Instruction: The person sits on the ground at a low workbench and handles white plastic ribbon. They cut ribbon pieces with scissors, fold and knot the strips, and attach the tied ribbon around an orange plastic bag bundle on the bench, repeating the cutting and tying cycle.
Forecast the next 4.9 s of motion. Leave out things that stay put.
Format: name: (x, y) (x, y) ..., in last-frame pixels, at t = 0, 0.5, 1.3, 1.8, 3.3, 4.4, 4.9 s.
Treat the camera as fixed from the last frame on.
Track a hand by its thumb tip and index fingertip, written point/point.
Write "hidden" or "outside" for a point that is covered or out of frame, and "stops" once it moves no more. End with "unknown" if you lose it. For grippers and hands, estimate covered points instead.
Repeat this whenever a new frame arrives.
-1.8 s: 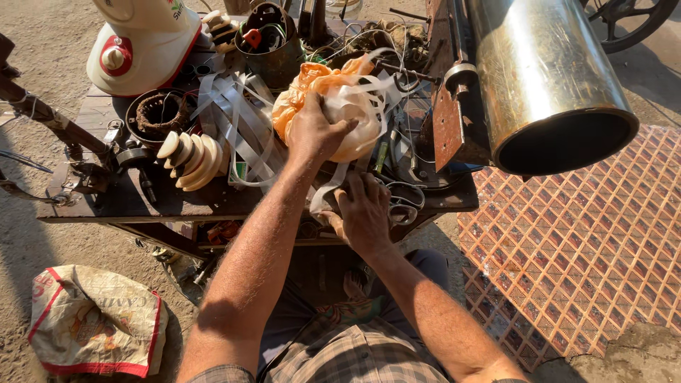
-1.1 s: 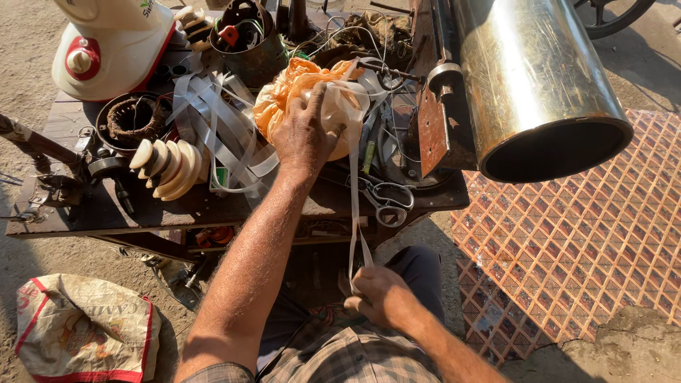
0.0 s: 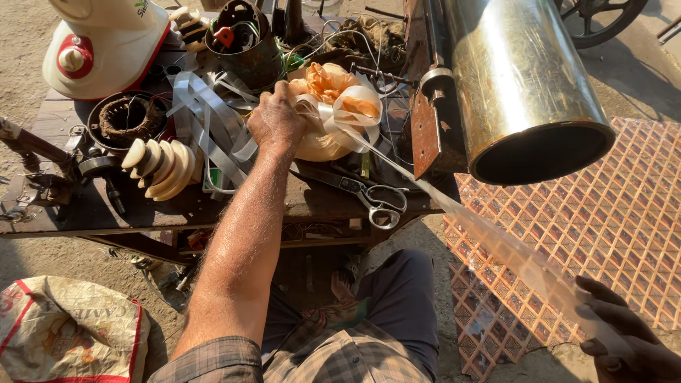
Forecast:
large metal scissors: (362, 193) (362, 193) (362, 193) (360, 194) (351, 220) (360, 218) (357, 242)
orange plastic bag bundle: (330, 109) (331, 113) (312, 116) stops
long white plastic ribbon: (426, 189) (390, 219) (333, 200) (318, 166) (292, 157) (297, 176) (300, 179)
left hand: (299, 116)/(284, 86) (313, 117)/(281, 75) (343, 215)/(334, 205) (310, 185)/(314, 171) (266, 163)/(269, 145) (278, 210)/(283, 196) (281, 242)/(300, 209)
right hand: (598, 319)/(589, 308) (523, 355)/(520, 350) (343, 335)/(335, 325) (382, 211)/(378, 191) (387, 243)/(377, 257) (381, 258)/(386, 251) (391, 288)/(392, 275)

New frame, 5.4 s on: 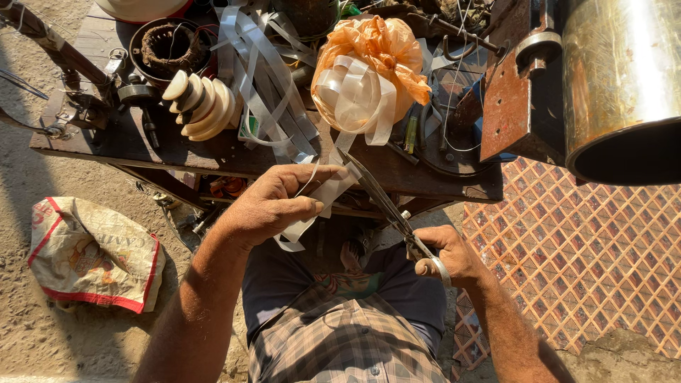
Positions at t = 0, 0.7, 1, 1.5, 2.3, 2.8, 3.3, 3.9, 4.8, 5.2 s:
large metal scissors: (398, 219) (413, 215) (437, 205) (413, 173) stops
long white plastic ribbon: (347, 140) (353, 104) (353, 104) (353, 104) (343, 147) (344, 147) (344, 148) (340, 166) (357, 161) (356, 157)
short white ribbon strip: hidden (317, 201) (309, 203) (335, 207) (341, 222) (341, 210) (335, 205) (275, 177) (243, 242) (299, 249)
left hand: (317, 208)/(342, 175) (315, 208)/(340, 180) (314, 192)/(320, 183) (342, 197)/(335, 174) (340, 187)/(353, 176) (333, 182)/(350, 173) (318, 161)/(337, 161) (177, 90)/(189, 97) (202, 191)/(184, 164) (330, 267)/(315, 185)
right hand: (419, 272)/(419, 262) (418, 260)/(435, 257) (436, 241)/(458, 244) (366, 228)/(366, 207) (344, 232)/(340, 224) (340, 240)/(339, 241) (341, 231)/(335, 235) (330, 228)/(327, 228) (329, 228)/(329, 222) (328, 248)/(327, 242)

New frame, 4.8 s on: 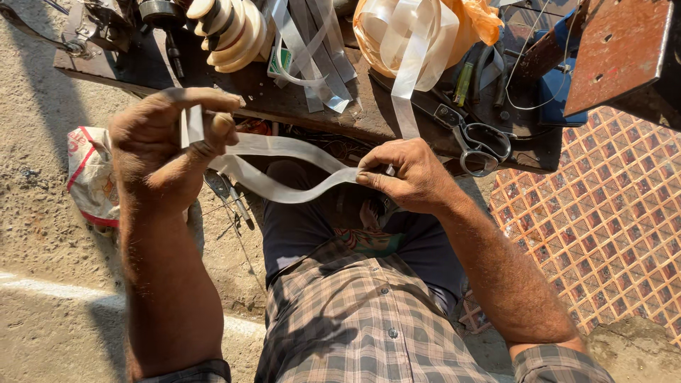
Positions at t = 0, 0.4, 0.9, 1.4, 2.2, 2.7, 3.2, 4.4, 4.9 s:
large metal scissors: (458, 128) (458, 128) (458, 128) (455, 123) (466, 193) (386, 225) (382, 224) (475, 163) (482, 137)
long white plastic ribbon: (404, 106) (403, 102) (396, 104) (398, 107) (389, 91) (396, 89) (397, 92) (406, 35) (406, 35)
short white ribbon strip: (271, 186) (327, 199) (350, 182) (314, 243) (299, 241) (315, 229) (316, 238) outside outside
left hand: (231, 125)/(213, 91) (361, 221)/(354, 130) (355, 203)/(359, 210) (341, 179)/(358, 185) (320, 165)/(328, 183) (331, 169)/(341, 183) (331, 173)/(341, 186) outside outside
right hand: (361, 181)/(362, 174) (358, 202)/(358, 195) (371, 197)/(370, 186) (479, 151)/(488, 144) (460, 225)/(462, 226) (404, 273)/(411, 265) (395, 272)/(406, 267) (460, 195)/(479, 215) (467, 151)/(500, 139)

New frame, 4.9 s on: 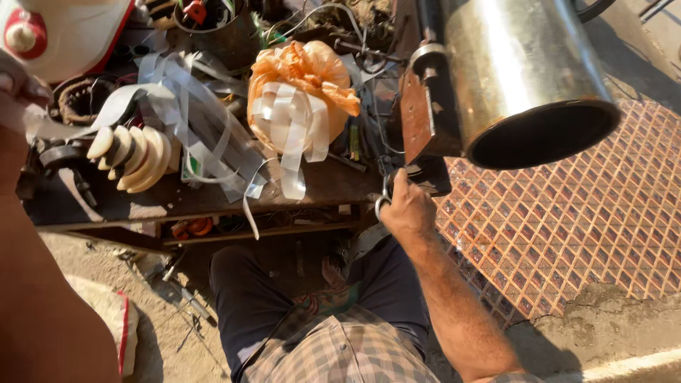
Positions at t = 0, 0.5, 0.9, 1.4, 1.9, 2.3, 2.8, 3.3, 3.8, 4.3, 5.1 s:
large metal scissors: (386, 181) (375, 162) (378, 170) stops
long white plastic ribbon: (289, 128) (289, 128) (289, 128) (289, 128) (295, 170) (283, 205) (313, 200) (247, 214) (273, 200) (264, 207) (261, 210)
short white ribbon strip: (101, 115) (205, 273) (248, 266) (274, 253) (296, 272) (304, 252) (322, 264) (295, 265) (289, 240) stops
left hand: (32, 28)/(52, 37) (200, 247)/(216, 260) (261, 250)/(257, 249) (282, 253)/(288, 257) (304, 238)/(317, 234) (269, 195)/(285, 191) (324, 264)/(333, 246) (298, 256)/(297, 222) (305, 262)/(304, 220) (303, 250)/(324, 261) (303, 253)/(324, 272)
right hand: (378, 196)/(399, 179) (344, 200)/(346, 187) (289, 229)/(300, 214) (308, 227)/(310, 211) (313, 241)/(310, 244) (314, 284)/(309, 269) (309, 250)/(310, 254) (326, 285)/(317, 285) (328, 286)/(324, 291) (326, 289)/(325, 291) (329, 298)/(323, 283)

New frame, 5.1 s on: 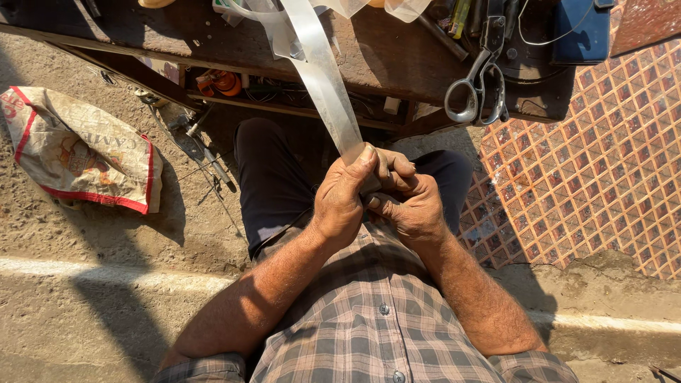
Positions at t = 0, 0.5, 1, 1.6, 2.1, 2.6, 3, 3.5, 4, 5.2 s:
large metal scissors: (485, 62) (485, 62) (485, 62) (485, 62) (485, 62) (485, 62) (492, 66) (405, 190) (388, 184) (389, 170)
long white plastic ribbon: (323, 74) (318, 80) (302, 67) (354, 42) (355, 25) (378, 19) (396, 23) (394, 26) (397, 6) outside
short white ribbon strip: (343, 128) (341, 133) (331, 120) (376, 163) (387, 166) (366, 161) (327, 188) (315, 181) (300, 184) (300, 179)
left hand: (364, 147)/(382, 175) (368, 159)/(387, 179) (349, 134)/(358, 128) (361, 100)/(377, 111) (367, 73)/(385, 86) (347, 93)/(361, 120) (334, 111)/(343, 136) (331, 107)/(341, 132) (324, 102)/(324, 130) (322, 104)/(327, 128)
right hand: (374, 203)/(370, 185) (377, 200)/(374, 185) (382, 202)/(379, 199) (404, 224)/(404, 225) (409, 242)/(408, 244) (451, 166)/(460, 157) (463, 114)/(484, 96) (423, 250)/(419, 234) (410, 245)/(407, 224) (395, 221)/(418, 217)

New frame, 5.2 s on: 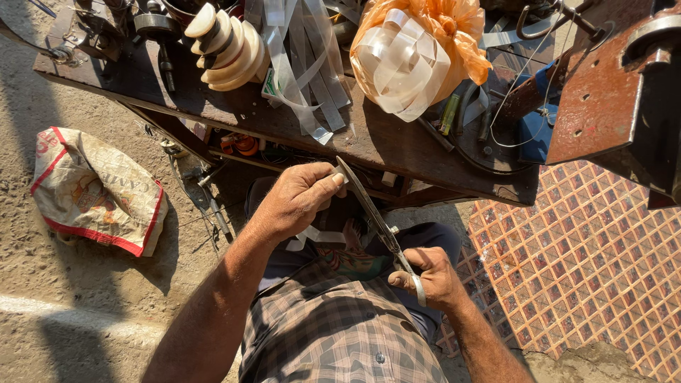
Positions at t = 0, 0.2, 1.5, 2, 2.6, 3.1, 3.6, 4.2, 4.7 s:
large metal scissors: (386, 234) (411, 227) (463, 167) (452, 129) (462, 153) stops
orange plastic bag bundle: (417, 51) (417, 51) (417, 51) (417, 51) (417, 51) (411, 24) (396, 101) stops
long white plastic ribbon: (400, 66) (400, 66) (400, 66) (391, 78) (404, 116) (389, 167) (421, 161) (438, 185) (414, 182)
short white ribbon strip: (314, 232) (308, 225) outside (364, 134) (364, 188) (363, 155) (363, 156) (397, 250) (403, 246)
left hand: (339, 175)/(340, 194) (322, 160)/(323, 167) outside (380, 124)/(382, 120) (397, 144)/(397, 144) (409, 51)/(410, 56) (410, 48)/(411, 58) (419, 230)/(421, 234) (409, 193)/(412, 197)
right hand: (389, 280)/(410, 279) (410, 268)/(422, 271) (443, 204)/(472, 193) (460, 169)/(456, 143) (408, 173)/(395, 168) (386, 287)/(390, 293) (425, 296)/(424, 303) (404, 272)/(399, 263) (393, 289)/(389, 285)

